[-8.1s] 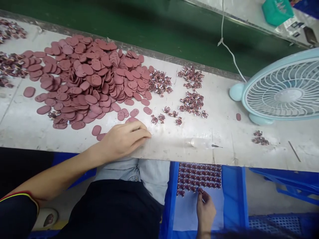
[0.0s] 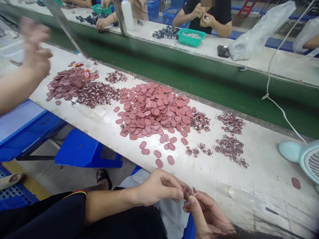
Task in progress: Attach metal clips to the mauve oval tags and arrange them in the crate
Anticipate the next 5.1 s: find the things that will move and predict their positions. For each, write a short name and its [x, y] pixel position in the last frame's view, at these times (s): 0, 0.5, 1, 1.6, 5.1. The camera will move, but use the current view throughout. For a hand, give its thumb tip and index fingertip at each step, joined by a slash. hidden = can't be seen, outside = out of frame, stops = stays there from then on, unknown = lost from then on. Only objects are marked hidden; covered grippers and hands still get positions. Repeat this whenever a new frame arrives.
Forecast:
mauve oval tag: [187, 193] outside outside outside hidden
mauve oval tag: [170, 160] [172, 160] [173, 160] [178, 167] [171, 179]
metal clip: [194, 191] outside outside outside hidden
left hand: [186, 197]/[183, 196] [181, 182]/[180, 178] [175, 163]/[175, 157] [179, 167]/[176, 162] [171, 176]/[178, 177]

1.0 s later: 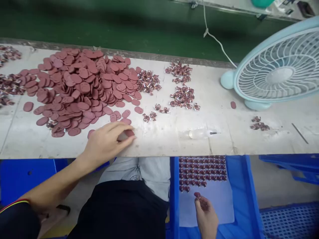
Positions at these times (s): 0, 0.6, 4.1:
mauve oval tag: [129, 133] [130, 138] [113, 154]
metal clip: [198, 196] [193, 190] hidden
left hand: [133, 135]/[133, 130] [128, 137]/[130, 134] [116, 151]/[134, 147]
right hand: [194, 194]/[197, 197] [191, 188]/[193, 191] [155, 124]/[159, 118]

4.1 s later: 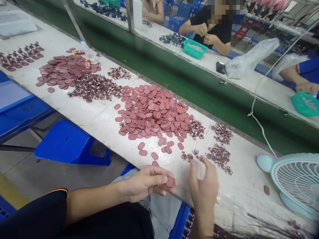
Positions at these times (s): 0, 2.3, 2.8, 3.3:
mauve oval tag: [170, 182] [176, 198] hidden hidden
mauve oval tag: hidden hidden [180, 196] [175, 219]
left hand: [170, 179]/[174, 180] [176, 198]/[172, 200] [170, 199]/[173, 190] [161, 214]/[164, 215]

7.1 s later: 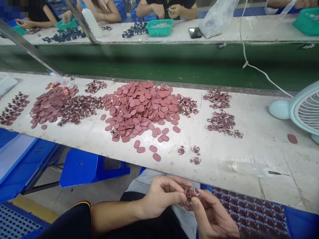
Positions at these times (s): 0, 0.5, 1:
left hand: [188, 202]/[182, 197] [157, 161]/[162, 161] [158, 159]/[165, 157]

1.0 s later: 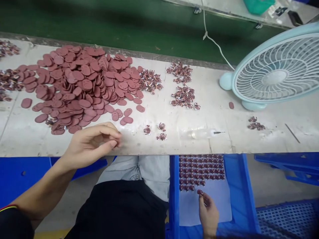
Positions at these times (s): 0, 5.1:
mauve oval tag: [115, 141] [147, 161]
metal clip: [161, 137] [150, 156]
left hand: [117, 142]/[122, 139] [137, 165]/[143, 154]

